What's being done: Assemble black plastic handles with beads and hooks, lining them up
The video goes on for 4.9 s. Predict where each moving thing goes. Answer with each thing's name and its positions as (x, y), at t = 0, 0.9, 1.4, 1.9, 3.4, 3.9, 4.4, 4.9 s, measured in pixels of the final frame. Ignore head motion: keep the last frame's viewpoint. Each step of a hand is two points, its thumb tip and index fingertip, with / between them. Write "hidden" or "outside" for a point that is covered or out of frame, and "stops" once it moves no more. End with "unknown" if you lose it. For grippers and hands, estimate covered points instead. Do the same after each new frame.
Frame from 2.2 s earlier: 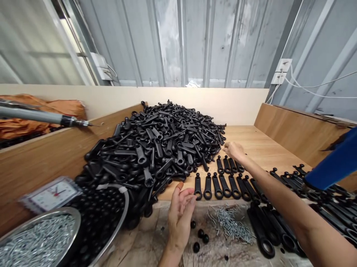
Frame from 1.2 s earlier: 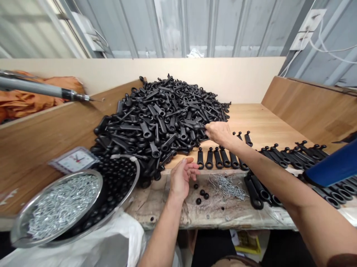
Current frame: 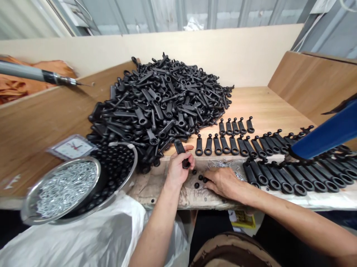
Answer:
black plastic handle: (182, 154) (194, 153) (195, 154) (193, 153) (197, 156) (195, 151) (262, 115) (253, 126)
black bead: (205, 179) (203, 153) (199, 151) (197, 149) (204, 153) (204, 145) (222, 134) (237, 125)
left hand: (190, 154)/(192, 149) (198, 161)/(201, 162) (200, 159)/(203, 156) (197, 157)/(200, 155) (197, 159)/(199, 152) (200, 158)/(193, 143) (195, 155)/(181, 141) (190, 153)/(181, 144)
right hand: (208, 184)/(208, 181) (204, 158)/(200, 156) (203, 154)/(196, 148) (198, 152)/(193, 149) (202, 154)/(201, 158) (201, 143)/(201, 150) (265, 102)/(266, 107) (247, 115)/(251, 121)

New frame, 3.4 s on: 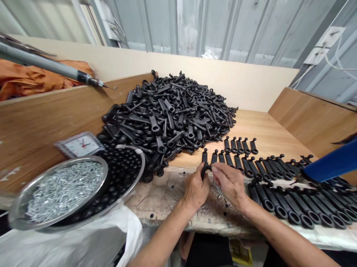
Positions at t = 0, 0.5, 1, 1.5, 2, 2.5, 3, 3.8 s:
black plastic handle: (204, 171) (204, 164) (266, 138) (256, 147) stops
black plastic handle: hidden hidden hidden hidden hidden (196, 123) (180, 164) (209, 244)
black bead: (210, 168) (209, 160) (227, 151) (242, 145) (254, 139) stops
left hand: (205, 174)/(207, 166) (209, 173)/(203, 157) (205, 169)/(191, 153) (200, 167)/(189, 156) (185, 162)/(178, 156) (181, 160)/(177, 156) (178, 156)/(193, 160) (212, 228)/(216, 216)
right hand: (214, 169)/(211, 173) (214, 158)/(212, 165) (269, 127)/(270, 131) (251, 136)/(254, 142) (207, 132)/(206, 131) (201, 127)/(199, 127) (188, 157)/(189, 159) (215, 202)/(212, 201)

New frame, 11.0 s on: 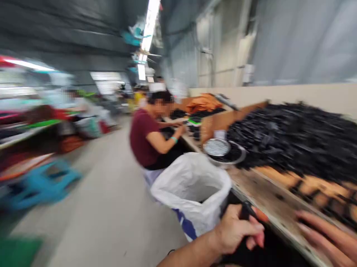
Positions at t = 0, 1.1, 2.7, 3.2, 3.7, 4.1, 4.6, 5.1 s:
black plastic handle: (247, 213) outside hidden outside stops
black bead: hidden hidden (277, 193) (277, 193) (277, 193) (283, 198) (292, 206) outside
left hand: (263, 231)/(266, 223) outside unknown
right hand: (286, 215)/(285, 206) outside unknown

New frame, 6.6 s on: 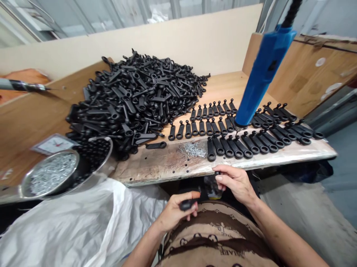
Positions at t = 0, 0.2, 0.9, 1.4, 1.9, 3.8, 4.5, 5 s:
black plastic handle: (189, 203) (195, 210) (201, 180) (211, 176) (216, 177) (241, 106) stops
black plastic handle: (156, 145) (156, 145) (156, 145) (156, 145) (156, 145) (156, 151) (162, 157) (147, 162)
black bead: (217, 174) (218, 179) (223, 181) (220, 173) (220, 176) (240, 99) stops
left hand: (195, 206)/(200, 196) (180, 231)/(200, 205) (205, 184)/(205, 177) (208, 180)/(211, 170) (210, 182)/(208, 166) (154, 153)/(161, 151) (161, 164)/(163, 155) (151, 166)/(149, 154)
right hand: (216, 177)/(212, 171) (218, 182)/(214, 178) (221, 186)/(216, 181) (220, 176)/(215, 171) (221, 178)/(216, 175) unknown

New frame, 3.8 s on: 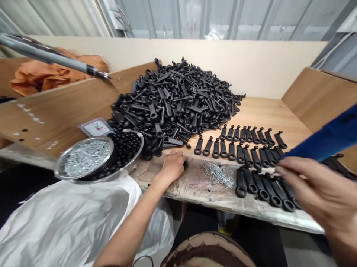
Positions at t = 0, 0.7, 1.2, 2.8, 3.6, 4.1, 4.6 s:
black plastic handle: (183, 163) (188, 172) (173, 174) (186, 161) (228, 233) (249, 248) (254, 246)
black bead: hidden hidden hidden (195, 161) outside (276, 258) (275, 258)
left hand: (180, 164)/(187, 164) (185, 180)/(189, 170) (176, 180)/(178, 166) (188, 168)/(179, 155) (234, 243)/(233, 226) (255, 260)/(254, 248) (254, 254)/(253, 231)

